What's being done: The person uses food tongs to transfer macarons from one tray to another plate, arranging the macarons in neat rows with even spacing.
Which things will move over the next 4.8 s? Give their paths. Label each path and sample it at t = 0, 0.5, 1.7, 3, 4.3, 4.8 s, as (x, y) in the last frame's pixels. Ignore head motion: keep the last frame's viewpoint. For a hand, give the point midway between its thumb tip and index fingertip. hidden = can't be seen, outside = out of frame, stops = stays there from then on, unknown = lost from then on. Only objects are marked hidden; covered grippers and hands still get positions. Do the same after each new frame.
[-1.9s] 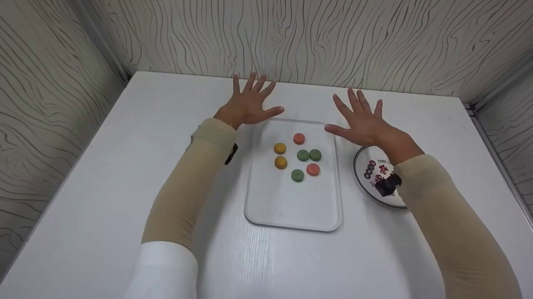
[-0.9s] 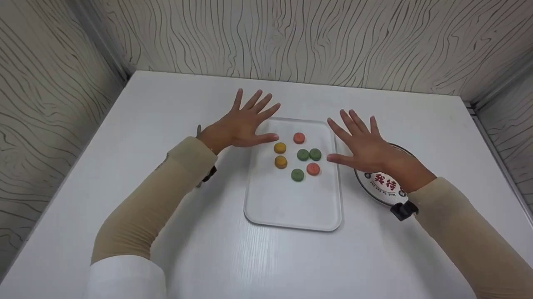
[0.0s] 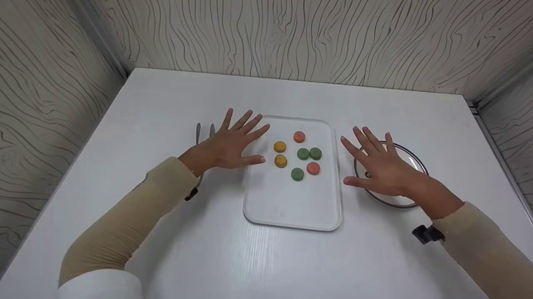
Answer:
left hand: (274, 149) (257, 153) (223, 150) (209, 154) (201, 154) (205, 147)

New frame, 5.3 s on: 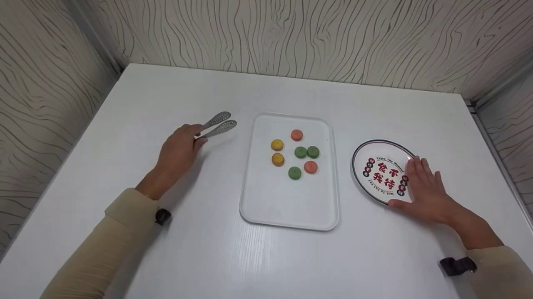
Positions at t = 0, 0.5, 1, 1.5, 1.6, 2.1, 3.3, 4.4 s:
metal food tongs: (200, 134) (207, 134) (214, 136) (228, 135) (231, 135) (239, 137) (249, 142) (248, 143)
left hand: (212, 142) (218, 142) (225, 143) (240, 144) (242, 145) (250, 147) (259, 150) (258, 150)

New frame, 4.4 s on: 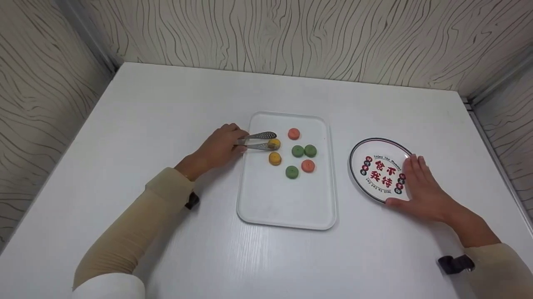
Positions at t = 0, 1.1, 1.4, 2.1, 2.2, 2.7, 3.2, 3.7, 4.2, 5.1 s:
metal food tongs: (245, 142) (244, 142) (244, 142) (240, 141) (240, 142) (241, 141) (239, 140) (229, 139) (230, 138) (234, 133)
yellow macaron: (274, 144) (273, 144) (272, 143) (271, 142) (270, 143) (270, 142) (261, 142) (261, 142) (261, 141) (266, 135)
left hand: (255, 150) (253, 150) (254, 150) (250, 150) (250, 150) (250, 150) (249, 149) (240, 148) (240, 148) (244, 143)

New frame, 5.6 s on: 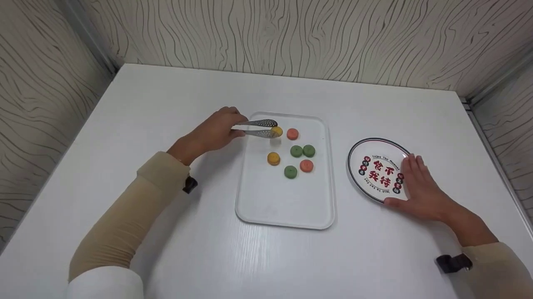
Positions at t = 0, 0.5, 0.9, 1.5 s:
metal food tongs: (244, 128) (260, 126) (271, 126) (288, 127)
yellow macaron: (277, 131) (293, 131) (304, 133) (319, 134)
left hand: (253, 138) (269, 136) (280, 137) (295, 138)

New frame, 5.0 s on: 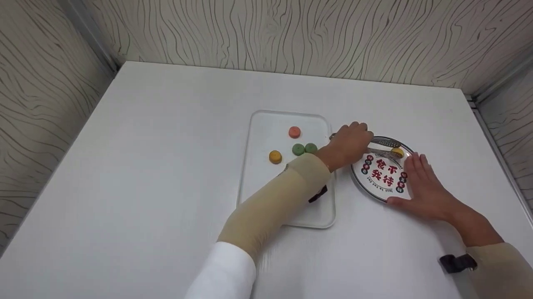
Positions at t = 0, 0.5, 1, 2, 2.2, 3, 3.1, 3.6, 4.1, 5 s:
metal food tongs: (371, 145) (373, 147) (372, 148) (372, 148) (371, 148) (367, 146) (367, 146) (364, 144) (357, 142) (335, 142)
left hand: (375, 153) (376, 155) (376, 156) (376, 157) (376, 157) (374, 156) (374, 156) (370, 154) (363, 150) (341, 150)

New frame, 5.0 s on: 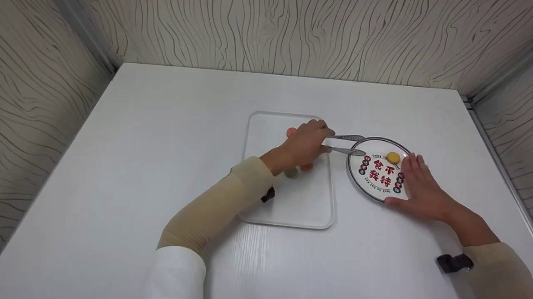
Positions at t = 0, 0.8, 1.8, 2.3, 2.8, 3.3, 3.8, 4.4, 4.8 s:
metal food tongs: (332, 143) (315, 144) (298, 144) (289, 144) (279, 145) (265, 148) (255, 151) (246, 151) (242, 154)
left hand: (339, 151) (321, 152) (304, 154) (297, 153) (285, 154) (272, 157) (263, 159) (254, 160) (251, 163)

